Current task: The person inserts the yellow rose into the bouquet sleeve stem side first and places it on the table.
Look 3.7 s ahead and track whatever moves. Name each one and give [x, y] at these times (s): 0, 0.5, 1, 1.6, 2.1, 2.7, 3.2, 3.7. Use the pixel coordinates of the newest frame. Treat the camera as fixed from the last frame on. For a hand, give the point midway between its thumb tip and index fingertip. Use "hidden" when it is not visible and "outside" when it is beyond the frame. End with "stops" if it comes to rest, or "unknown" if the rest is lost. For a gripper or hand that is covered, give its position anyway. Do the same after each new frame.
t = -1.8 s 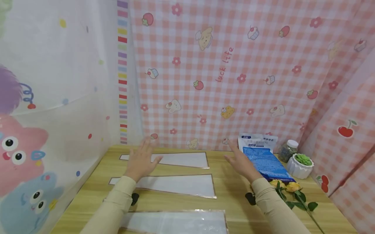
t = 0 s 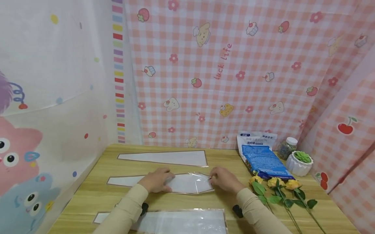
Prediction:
clear tapered bouquet sleeve: [175, 184] [153, 181] [154, 180] [151, 181] [154, 179] [159, 175] [156, 176] [154, 176]
left hand: [174, 180] [191, 176] [195, 171] [193, 171] [199, 175] [196, 178] [196, 174] [195, 173]
right hand: [208, 178] [201, 170] [204, 163] [198, 174] [197, 175] [198, 173] [199, 173] [211, 168]

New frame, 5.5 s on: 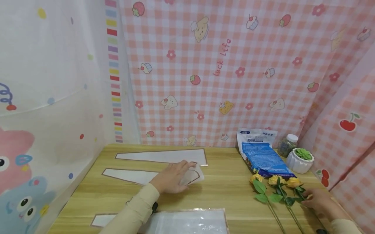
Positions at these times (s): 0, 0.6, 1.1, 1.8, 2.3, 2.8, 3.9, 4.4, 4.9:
yellow rose with leafy stem: hidden hidden [307, 182] [303, 159] [295, 150] [285, 148] [263, 144] [250, 143] [239, 143]

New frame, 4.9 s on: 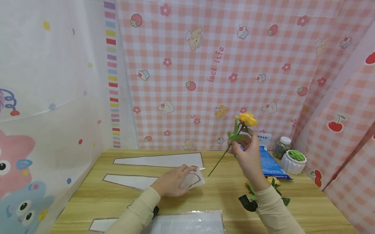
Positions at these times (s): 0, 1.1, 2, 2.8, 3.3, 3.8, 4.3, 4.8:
clear tapered bouquet sleeve: [149, 182] [149, 182] [149, 183] [145, 187] stops
yellow rose with leafy stem: [231, 143] [216, 152] [210, 160] [212, 163] [208, 166] [199, 169] [196, 173] [193, 173]
right hand: [234, 132] [227, 138] [224, 140] [227, 146] [221, 150] [217, 149] [213, 155] [210, 158]

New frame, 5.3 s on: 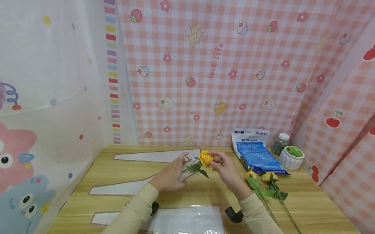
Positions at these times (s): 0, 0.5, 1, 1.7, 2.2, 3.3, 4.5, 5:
clear tapered bouquet sleeve: [142, 185] [145, 180] [147, 178] [147, 175] [148, 173] [149, 171] [147, 176] [149, 175]
yellow rose with leafy stem: [191, 169] [187, 170] [186, 170] [185, 171] [184, 172] [185, 171] [184, 171] [160, 177]
right hand: [207, 156] [202, 161] [200, 164] [196, 165] [196, 169] [190, 170] stops

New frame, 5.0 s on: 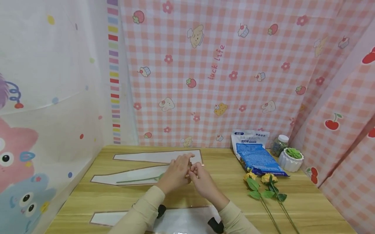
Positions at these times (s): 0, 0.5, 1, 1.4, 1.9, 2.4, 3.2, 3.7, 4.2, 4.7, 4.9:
clear tapered bouquet sleeve: [149, 175] [148, 175] [162, 181] [163, 181] [161, 180] stops
yellow rose with leafy stem: [161, 177] [176, 177] [173, 180] [175, 182] [172, 183] stops
left hand: [192, 164] [182, 168] [161, 174] [157, 177] [155, 177] stops
right hand: [189, 170] [195, 169] [203, 175] [204, 174] [201, 174] [204, 173] [200, 157] [197, 155] [200, 156] [203, 150] [202, 149]

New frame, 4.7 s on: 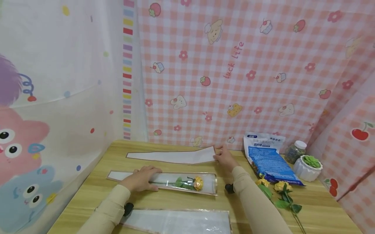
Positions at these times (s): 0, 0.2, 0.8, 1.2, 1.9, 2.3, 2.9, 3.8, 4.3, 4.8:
clear tapered bouquet sleeve: [175, 157] [175, 158] [172, 162] [173, 162] [178, 156] [180, 153] [182, 158] [176, 164] [149, 177] [155, 176]
left hand: [161, 177] [161, 177] [161, 178] [161, 178] [162, 172] [167, 155] [175, 157] [158, 163] [203, 168] [204, 178]
right hand: [213, 151] [212, 150] [207, 149] [204, 155] [204, 152] [201, 149] [201, 151] [212, 155] [202, 165] [201, 170]

